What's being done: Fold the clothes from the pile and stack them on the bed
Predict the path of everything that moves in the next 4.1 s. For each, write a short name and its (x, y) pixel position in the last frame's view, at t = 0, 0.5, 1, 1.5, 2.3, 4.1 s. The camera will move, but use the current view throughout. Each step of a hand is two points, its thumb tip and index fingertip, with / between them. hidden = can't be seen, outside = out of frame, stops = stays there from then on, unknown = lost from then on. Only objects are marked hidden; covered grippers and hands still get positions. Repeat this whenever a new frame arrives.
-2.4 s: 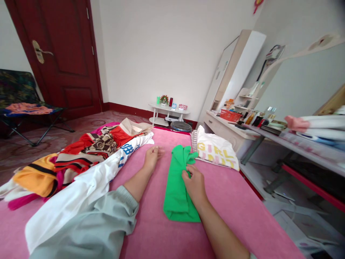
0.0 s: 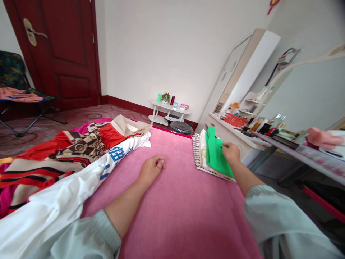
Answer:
green shirt: (217, 155) (220, 153) (225, 157) (228, 161) stops
brown checkered and red dress: (81, 151) (81, 151) (81, 151) (81, 151) (81, 151) (183, 214)
left hand: (163, 161)/(166, 161) (162, 162)/(166, 161) (162, 162)/(166, 162) (166, 180)/(172, 173) (165, 186)/(170, 177) (173, 201)/(168, 173)
right hand: (222, 146)/(221, 144) (209, 145)/(213, 142) (199, 159)/(206, 154) (177, 178)/(185, 170) (179, 177)/(184, 170) (190, 183)/(193, 185)

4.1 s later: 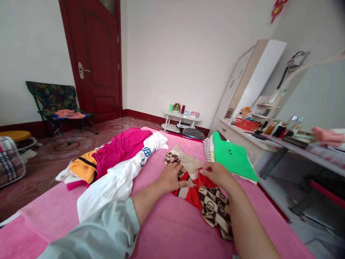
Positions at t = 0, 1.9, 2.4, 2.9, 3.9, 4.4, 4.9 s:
brown checkered and red dress: (197, 187) (199, 191) (179, 197) (184, 195) (179, 191) (183, 192) (184, 191)
left hand: (190, 184)/(185, 166) (180, 171)/(180, 161) (174, 156)/(170, 159) (177, 159)/(178, 158) (161, 156)/(163, 156) (160, 152)/(163, 150) (149, 156)/(153, 146)

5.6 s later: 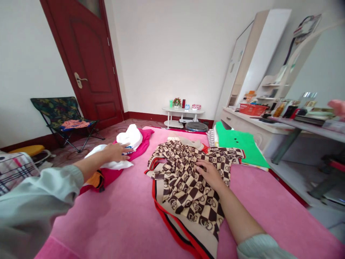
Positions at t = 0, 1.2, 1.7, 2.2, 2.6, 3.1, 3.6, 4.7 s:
brown checkered and red dress: (189, 189) (190, 183) (188, 176) (187, 174) (180, 179) (182, 186) (184, 192) (188, 185)
left hand: (129, 149)/(131, 142) (155, 159)/(163, 155) (150, 134)/(156, 128) (154, 174)/(158, 174) (125, 183)/(123, 192) unknown
right hand: (197, 167)/(195, 164) (204, 154)/(207, 157) (213, 140)/(213, 133) (214, 235)/(199, 225) (275, 249)/(258, 244) unknown

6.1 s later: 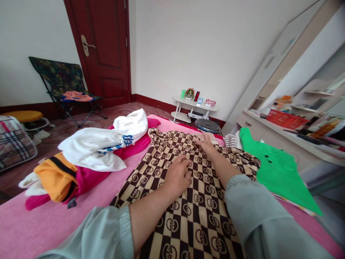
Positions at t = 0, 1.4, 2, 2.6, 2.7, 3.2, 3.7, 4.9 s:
brown checkered and red dress: (189, 194) (187, 203) (186, 201) (182, 201) (182, 201) (182, 201) (182, 201) (171, 200)
right hand: (197, 139)/(200, 134) (214, 153)/(211, 150) (207, 154)/(208, 149) (202, 153)/(204, 146) (202, 153)/(206, 147) (205, 165)/(214, 156) (209, 187)/(218, 175) (196, 184)/(197, 170)

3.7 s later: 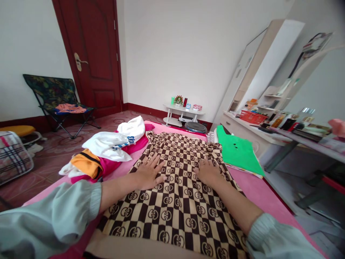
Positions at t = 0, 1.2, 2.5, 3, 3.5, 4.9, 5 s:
brown checkered and red dress: (175, 191) (168, 191) (179, 197) (187, 183) (191, 186) stops
left hand: (165, 178)/(165, 163) (152, 133)/(152, 126) (127, 215)/(121, 211) (198, 243)/(196, 230) (185, 171)/(182, 157) (166, 158)/(164, 158) (165, 158)/(164, 158)
right hand: (193, 167)/(199, 159) (183, 164)/(184, 157) (183, 144)/(184, 148) unknown

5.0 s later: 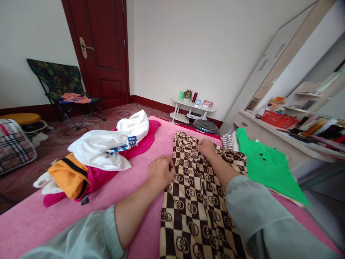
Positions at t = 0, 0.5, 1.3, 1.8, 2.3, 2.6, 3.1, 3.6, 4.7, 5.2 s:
brown checkered and red dress: (198, 194) (202, 209) (226, 235) (223, 219) (218, 214) (228, 224) (234, 234) (224, 223) (206, 225) (199, 213)
left hand: (172, 168)/(171, 168) (172, 166)/(171, 165) (175, 193)/(177, 184) (197, 159)/(196, 149) (184, 150)/(180, 144) (190, 191)/(199, 177) (153, 237)/(168, 256) (191, 184)/(187, 166) (203, 188)/(215, 176) (205, 199)/(220, 201)
right hand: (197, 147)/(198, 146) (199, 160)/(197, 152) outside outside outside outside outside outside (221, 205)/(213, 195) (214, 163)/(216, 151)

